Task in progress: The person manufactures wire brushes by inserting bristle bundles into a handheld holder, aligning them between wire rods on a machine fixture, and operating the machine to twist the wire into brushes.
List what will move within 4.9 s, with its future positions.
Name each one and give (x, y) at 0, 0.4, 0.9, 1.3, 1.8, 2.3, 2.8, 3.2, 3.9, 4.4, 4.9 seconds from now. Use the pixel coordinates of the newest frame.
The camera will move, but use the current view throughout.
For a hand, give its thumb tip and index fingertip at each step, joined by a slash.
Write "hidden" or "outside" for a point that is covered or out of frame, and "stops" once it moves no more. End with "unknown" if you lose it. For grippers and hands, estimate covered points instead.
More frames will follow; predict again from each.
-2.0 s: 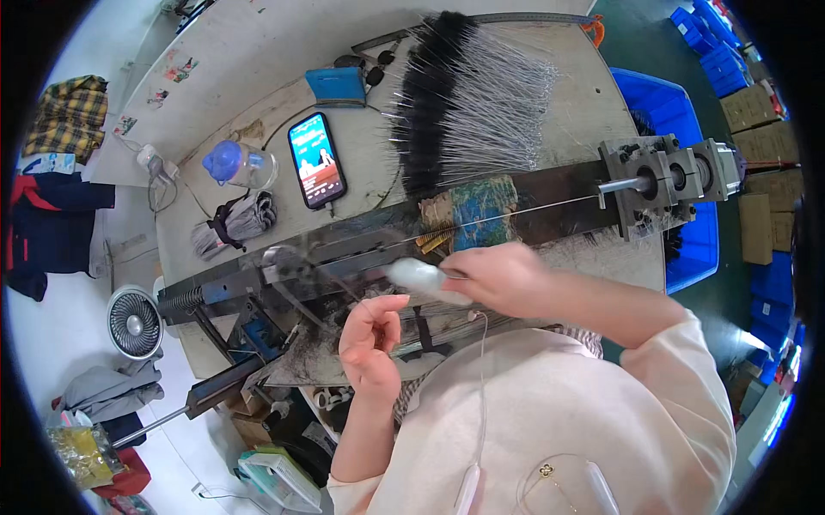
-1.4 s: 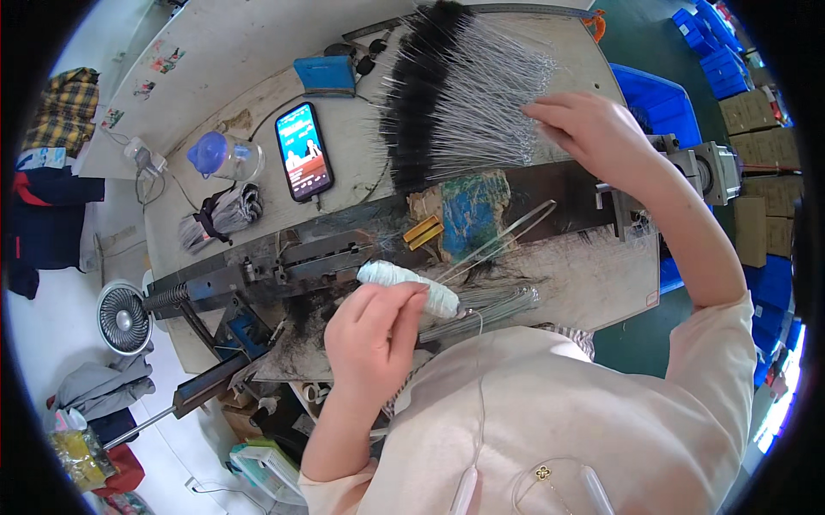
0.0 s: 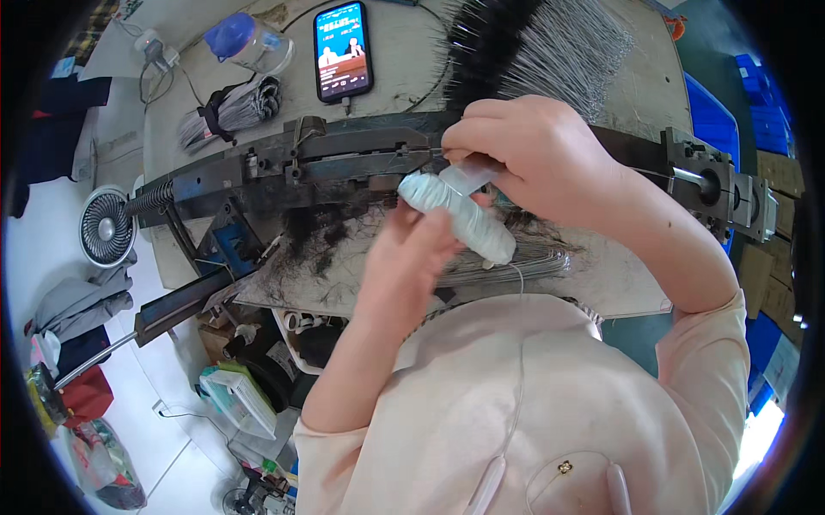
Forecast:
white wrapped clamp lever: (456, 216) (428, 205) (437, 207) stops
brass bristle holder: (474, 160) (474, 160) (475, 159) (497, 185) (532, 231) (489, 123) (473, 150) (471, 149) (474, 147) (469, 146) (467, 151)
flat metal scraper blade: (469, 175) (500, 197) (507, 181) (535, 196) (580, 223) (533, 122) (551, 112) (498, 156) (502, 152) (520, 146) (600, 220)
folded brush wire: (632, 167) (623, 175) (548, 151) stops
black bristle bundle: hidden hidden hidden (277, 261) (346, 216) (477, 144) (468, 151) stops
left hand: (425, 204)/(433, 194) (420, 220)/(416, 209) (266, 262)/(280, 259) (262, 262)/(274, 259) (347, 249)/(360, 246) (477, 163)/(501, 170) (409, 146)/(493, 131) (401, 145)/(489, 127) (402, 145)/(489, 125) (396, 140)/(484, 123) (410, 139)/(480, 133)
right hand: (476, 168)/(472, 158) (506, 180)/(474, 154) (519, 174)/(484, 141) unknown

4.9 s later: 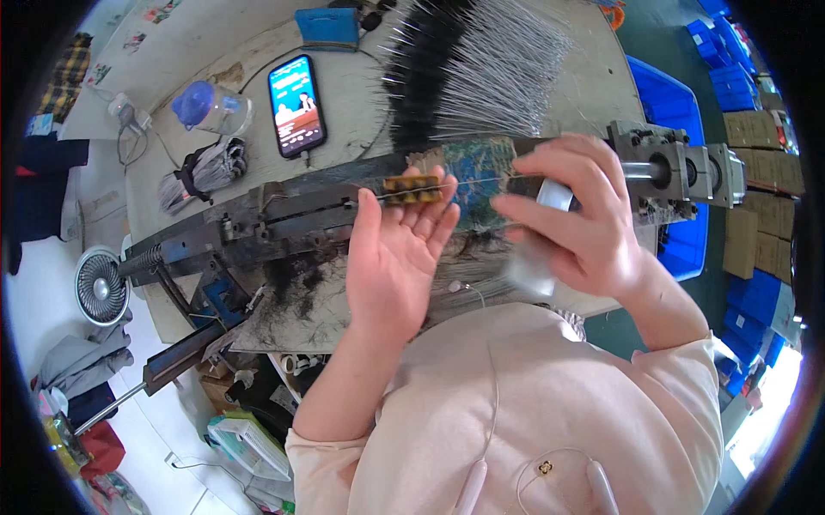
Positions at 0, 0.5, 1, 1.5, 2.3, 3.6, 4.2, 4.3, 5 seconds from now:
brass bristle holder: (412, 189) (425, 197) (425, 197) (425, 197) (425, 197) (425, 197) (425, 197) (425, 197) (456, 248)
flat metal scraper blade: (541, 232) (538, 258) hidden hidden (579, 199) (423, 220) (496, 273) (494, 268) (481, 240)
folded brush wire: (496, 179) (496, 179) (496, 179) (496, 179) (550, 156) hidden hidden hidden hidden
folded brush wire: hidden hidden hidden (222, 287) (453, 198) (563, 178) (494, 178) stops
black bristle bundle: (412, 191) (429, 190) (429, 190) (429, 190) hidden hidden hidden hidden hidden
left hand: (358, 188)/(425, 169) (245, 347)/(262, 333) (230, 369)/(247, 363) (322, 298)/(349, 282) (364, 280)/(376, 273) (364, 258)/(356, 243) (318, 276)/(326, 269) (267, 300)/(285, 294) (280, 303)/(291, 299)
right hand: (536, 225)/(518, 198) (537, 265)/(532, 255) (562, 238)/(562, 235) (459, 254)/(450, 228) (595, 194)/(590, 182) (426, 207)/(416, 197) (463, 235)/(434, 215) (473, 252)/(450, 227) (484, 228)/(473, 216)

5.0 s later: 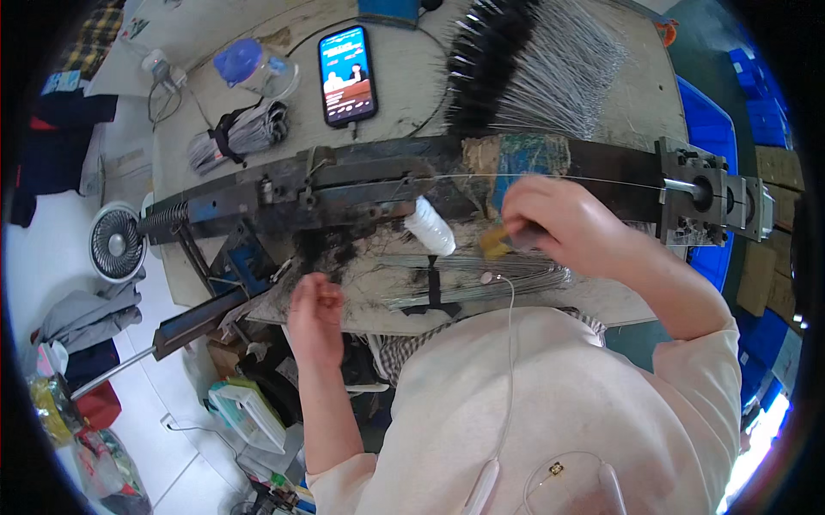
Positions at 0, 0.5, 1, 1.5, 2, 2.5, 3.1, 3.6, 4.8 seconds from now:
white wrapped clamp lever: (431, 228) (431, 228) (431, 228) (431, 228) (431, 228) (431, 228) (431, 228) (431, 228) (455, 234)
brass bristle holder: (499, 241) (502, 145) (481, 177) (472, 175) (472, 175) (470, 172) (469, 175) (468, 187) (468, 187)
flat metal scraper blade: (525, 236) (560, 141) (524, 160) (499, 179) (485, 185) (516, 199) (609, 279) (553, 265) hidden
left hand: (307, 280)/(319, 276) (499, 181)/(515, 186) (408, 171)/(491, 157) (397, 171)/(486, 149) (398, 169)/(485, 145) (395, 167)/(481, 146) (433, 175)/(482, 169) (239, 342)/(255, 332) (388, 296)/(423, 244)
right hand: (529, 224)/(520, 211) (542, 146)/(528, 125) (527, 164)/(515, 152) (560, 184)/(551, 169) (546, 186)/(537, 176) (556, 179)/(554, 168) (596, 252)/(582, 233) (560, 273)/(555, 260) (493, 240)/(496, 236)

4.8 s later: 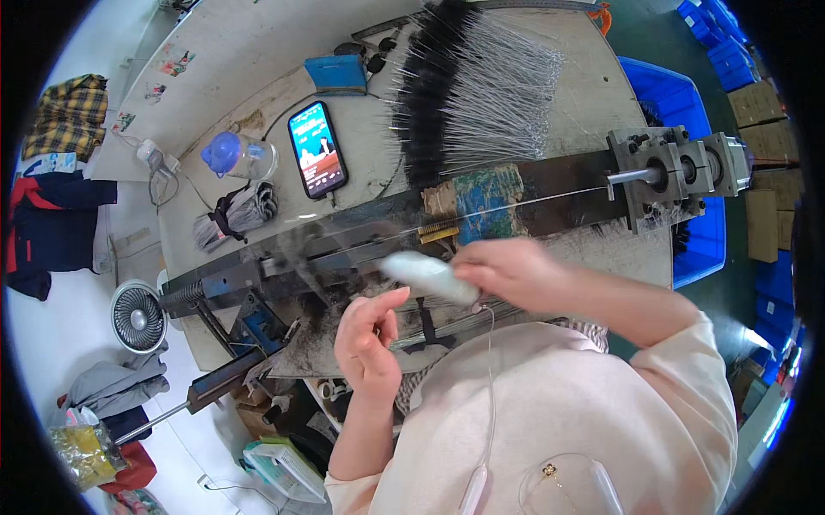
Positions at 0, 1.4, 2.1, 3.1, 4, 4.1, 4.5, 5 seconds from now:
white wrapped clamp lever: (428, 277) (398, 278) stops
brass bristle holder: (438, 233) (438, 233) (438, 233) (438, 233) (444, 233) (453, 254) (470, 195) (436, 225)
flat metal scraper blade: hidden hidden (432, 254) (488, 271) (458, 242) (469, 265) (543, 150) (450, 204)
folded brush wire: (309, 264) (560, 232) (547, 198) (488, 212) stops
left hand: (364, 339)/(396, 292) (489, 264)/(489, 262) (393, 284)/(383, 274) (287, 345)/(300, 340) (284, 343)/(293, 338) (289, 344)/(299, 338) (526, 206)/(535, 209) (416, 232)/(452, 220)
right hand: (457, 277)/(464, 271) (595, 76)/(563, 53) (436, 241)/(430, 234) (480, 263)/(453, 245) (470, 238)/(450, 220) (480, 252)/(459, 236) (520, 181)/(489, 169) (457, 210)/(446, 200)

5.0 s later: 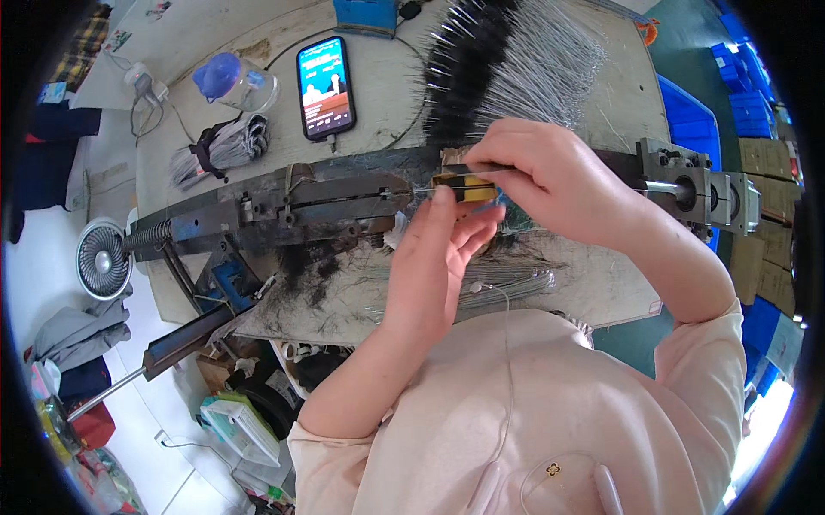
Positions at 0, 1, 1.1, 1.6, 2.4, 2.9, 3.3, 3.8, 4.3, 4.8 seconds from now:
white wrapped clamp lever: (397, 232) (397, 232) (397, 232) (397, 232) (397, 232) (397, 232) (397, 232) (433, 235) (437, 247) (437, 247)
flat metal scraper blade: (487, 169) (461, 199) (452, 206) (482, 202) (565, 244) (541, 265) (697, 240) (651, 223) (611, 211) (571, 238)
folded brush wire: (496, 188) (496, 188) (496, 188) (496, 188) (496, 188) (496, 188) (496, 188) (496, 188) (598, 162) hidden
folded brush wire: hidden hidden hidden hidden hidden hidden (649, 239) (301, 201) (521, 168) (582, 211)
black bristle bundle: (449, 188) (453, 189) (452, 187) (449, 185) (469, 189) (469, 189) (469, 189) (469, 189) hidden hidden
left hand: (442, 192)/(481, 187) (386, 182)/(465, 158) (386, 182)/(464, 158) (380, 184)/(459, 155) (424, 216)/(454, 202) (213, 363)/(226, 354) (292, 315)/(305, 285) (357, 284)/(389, 273) (414, 277)/(435, 257) (466, 256)/(471, 247)
right hand: (494, 177)/(482, 163) (529, 204)/(520, 190) (527, 207)/(518, 193) (532, 188)/(527, 176) (571, 263)/(554, 243) (549, 276)/(546, 264) (651, 236)/(654, 238) (437, 245)/(443, 245) (618, 204)/(615, 196) (606, 97)/(597, 79)

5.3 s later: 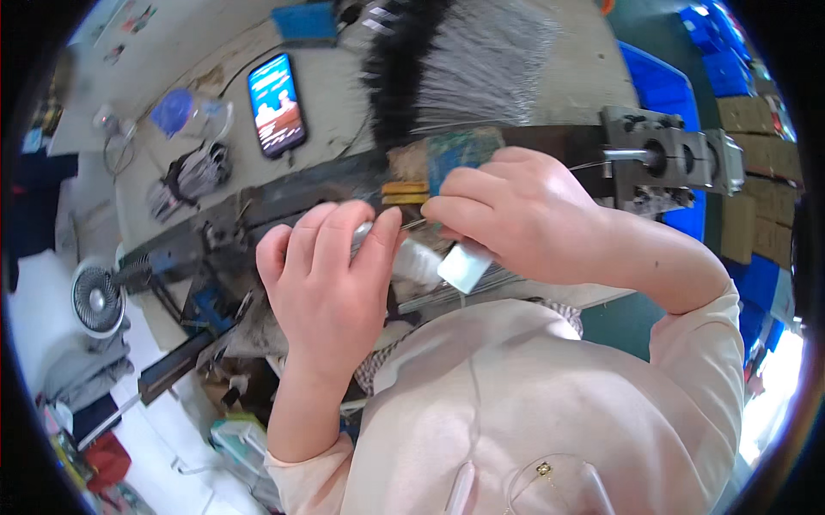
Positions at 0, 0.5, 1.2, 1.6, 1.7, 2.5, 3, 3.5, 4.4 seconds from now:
white wrapped clamp lever: (410, 260) (389, 253) (355, 246) (355, 246) (355, 246) (355, 246) hidden hidden hidden
brass bristle holder: (405, 193) (405, 193) (405, 193) (411, 203) (449, 261) (403, 184) (390, 190) stops
flat metal scraper blade: (465, 265) (392, 213) (468, 252) (437, 204) (466, 244) (421, 160) (402, 214) (401, 193) (427, 180)
folded brush wire: (574, 169) (536, 169) (443, 181) stops
left hand: (388, 234)/(383, 222) (399, 237)/(405, 213) (243, 321)/(253, 315) (242, 323)/(254, 316) (265, 311)/(277, 304) (377, 196)/(420, 194) (322, 204)/(405, 161) (318, 199)/(402, 159) (317, 199)/(398, 159)
right hand: (472, 231)/(454, 214) (400, 204)/(385, 196) (454, 238)/(423, 227) (445, 209)/(432, 195) (481, 236)/(460, 225) (430, 172)/(413, 159) (462, 203)/(440, 191) (471, 187)/(445, 172) (482, 175)/(469, 164)

